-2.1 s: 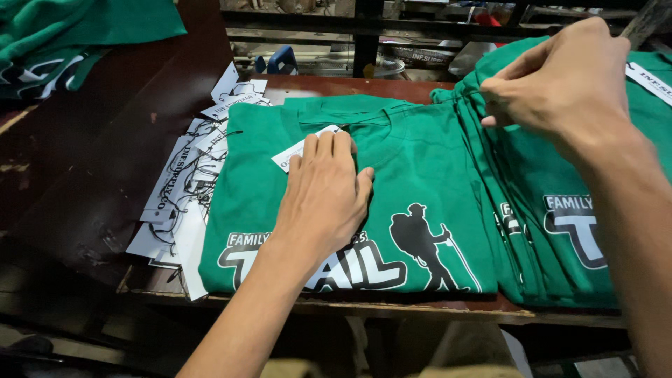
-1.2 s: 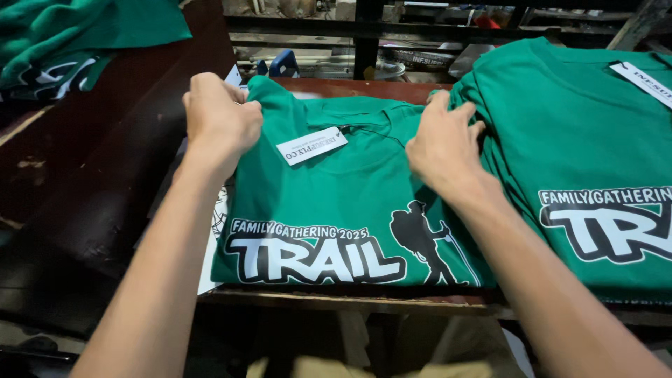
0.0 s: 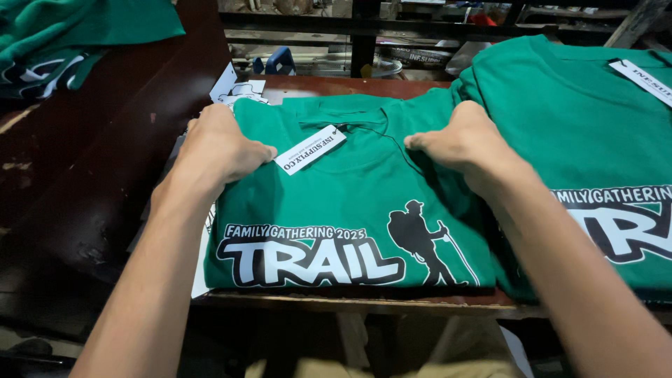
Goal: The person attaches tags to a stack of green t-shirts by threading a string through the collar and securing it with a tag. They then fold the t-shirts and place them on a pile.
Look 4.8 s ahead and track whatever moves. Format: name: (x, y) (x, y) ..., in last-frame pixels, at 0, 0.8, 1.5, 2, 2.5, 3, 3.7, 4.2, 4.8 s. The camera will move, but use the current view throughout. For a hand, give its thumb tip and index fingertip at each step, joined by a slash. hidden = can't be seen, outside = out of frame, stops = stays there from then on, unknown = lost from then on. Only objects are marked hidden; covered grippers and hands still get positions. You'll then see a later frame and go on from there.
green printed t-shirt with white hang tag: (352, 196) (371, 185) (386, 173) (375, 187) (384, 169) (367, 154) (372, 197) (432, 123) outside
left hand: (263, 155)/(232, 137) (255, 141)/(250, 126) (303, 123)/(272, 131) (310, 150)/(275, 141) (287, 155)/(241, 128) (282, 139)/(242, 127) (304, 160)/(294, 136) (309, 80)/(312, 59) (570, 67)/(562, 39)
right hand: (410, 146)/(445, 133) (436, 102)/(430, 106) (455, 61)/(453, 52) (426, 150)/(465, 162) (450, 114)/(455, 106) (464, 123)/(485, 129) (456, 128)/(448, 126) (530, 31)/(515, 48) outside

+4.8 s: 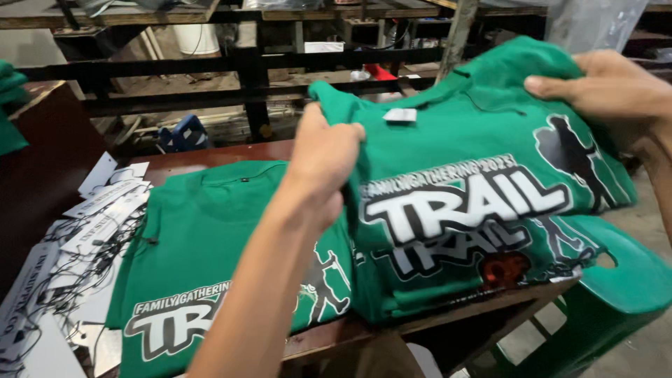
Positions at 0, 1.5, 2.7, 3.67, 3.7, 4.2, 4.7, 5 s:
green printed t-shirt with white hang tag: (467, 158) (458, 187) (461, 195) stops
left hand: (360, 134)/(350, 114) (337, 92)/(325, 112) (355, 96)/(325, 57) (430, 138)/(407, 140) (432, 141)/(408, 141) (435, 153)/(440, 140) (444, 124)/(447, 117) (435, 141)/(430, 131)
right hand: (525, 87)/(524, 98) (528, 78)/(523, 80) (491, 95)/(504, 89) (474, 136)/(482, 140) (476, 140)/(484, 145) (483, 108)/(482, 109) (460, 57)/(484, 111) (458, 111)/(462, 120)

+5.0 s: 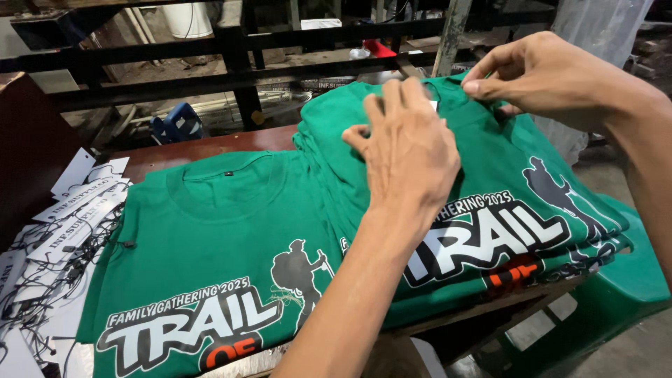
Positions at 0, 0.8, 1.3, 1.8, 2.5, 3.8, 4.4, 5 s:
green printed t-shirt with white hang tag: (462, 189) (462, 189) (462, 189) (462, 189) (462, 189) (458, 177) (447, 170) (448, 179)
left hand: (432, 125)/(427, 114) (420, 134)/(416, 113) (422, 110)/(408, 85) (451, 116)/(431, 122) (439, 109)/(434, 107) (337, 87)/(305, 94) (319, 80)/(316, 85) (405, 115)/(355, 88)
right hand: (460, 90)/(465, 100) (447, 108)/(443, 112) (434, 97)/(462, 108) (459, 101)/(482, 112) (453, 91)/(445, 115) (511, 67)/(515, 61) (492, 62)/(501, 60) (460, 90)/(476, 68)

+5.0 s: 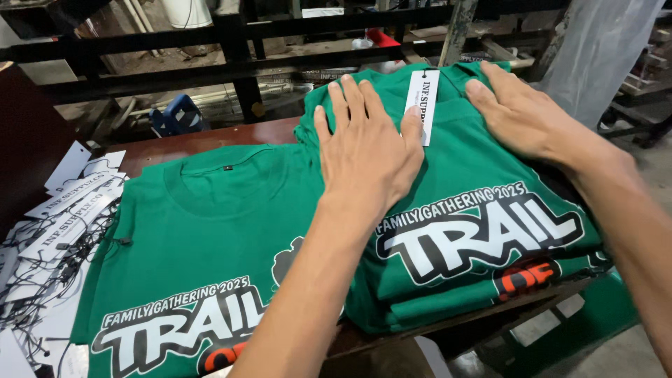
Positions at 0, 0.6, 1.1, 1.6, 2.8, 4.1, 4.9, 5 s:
left hand: (412, 111)/(359, 82) (410, 90)/(376, 79) (366, 99)/(343, 71) (426, 120)/(411, 87) (417, 120)/(361, 92) (342, 104)/(315, 113) (365, 99)/(350, 95) (369, 98)/(348, 91)
right hand: (470, 84)/(486, 61) (478, 74)/(473, 67) (486, 68)/(484, 61) (451, 105)/(446, 83) (476, 100)/(495, 76) (527, 92)/(517, 87) (482, 67)/(464, 71) (478, 67)/(462, 72)

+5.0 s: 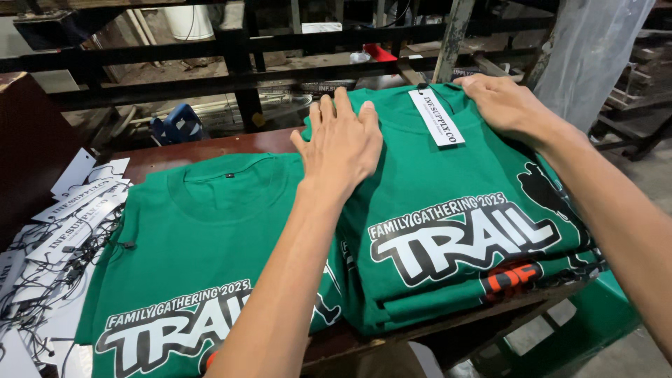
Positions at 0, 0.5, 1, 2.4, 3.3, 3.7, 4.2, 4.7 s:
left hand: (365, 105)/(345, 98) (398, 121)/(378, 108) (401, 100)/(378, 93) (420, 128)/(357, 103) (466, 172)/(396, 130) (455, 178)/(374, 141) (409, 124)/(351, 90) (433, 142)/(374, 100)
right hand: (468, 77)/(454, 81) (472, 102)/(452, 89) (461, 76)/(454, 78) (488, 121)/(495, 93) (474, 164)/(507, 125) (492, 167)/(517, 133) (489, 109)/(506, 87) (473, 112)/(476, 87)

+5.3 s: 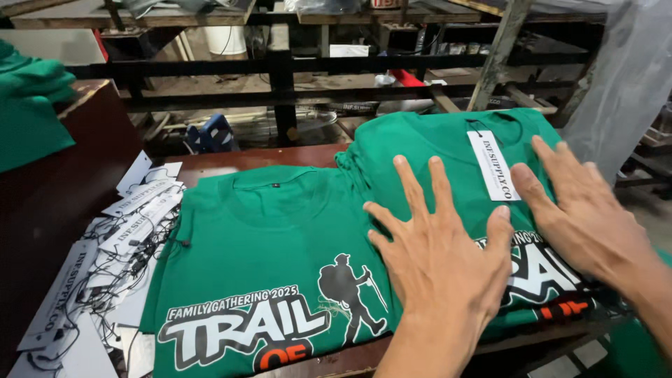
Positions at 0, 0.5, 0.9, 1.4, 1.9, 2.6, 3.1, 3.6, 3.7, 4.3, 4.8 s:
green printed t-shirt without tag: (271, 265) (271, 265) (271, 265) (271, 265) (271, 265) (271, 265) (271, 265) (271, 265) (271, 265) (252, 277) (289, 297)
left hand: (501, 209)/(428, 159) (509, 220)/(431, 165) (505, 222)/(428, 169) (494, 193)/(429, 146) (302, 199)/(288, 201) (165, 244)/(177, 235) (240, 271)/(242, 279) (261, 356)/(253, 306) outside/(260, 308) (244, 342)/outside (250, 250)/(264, 247)
right hand: (514, 167)/(536, 136) (500, 196)/(545, 149) (517, 185)/(544, 149) (488, 140)/(511, 126) (414, 144)/(432, 111) (294, 248)/(263, 240) (290, 268)/(291, 273) (286, 363)/(289, 316) (295, 363)/(290, 328) (325, 335)/(310, 332) (294, 233)/(290, 228)

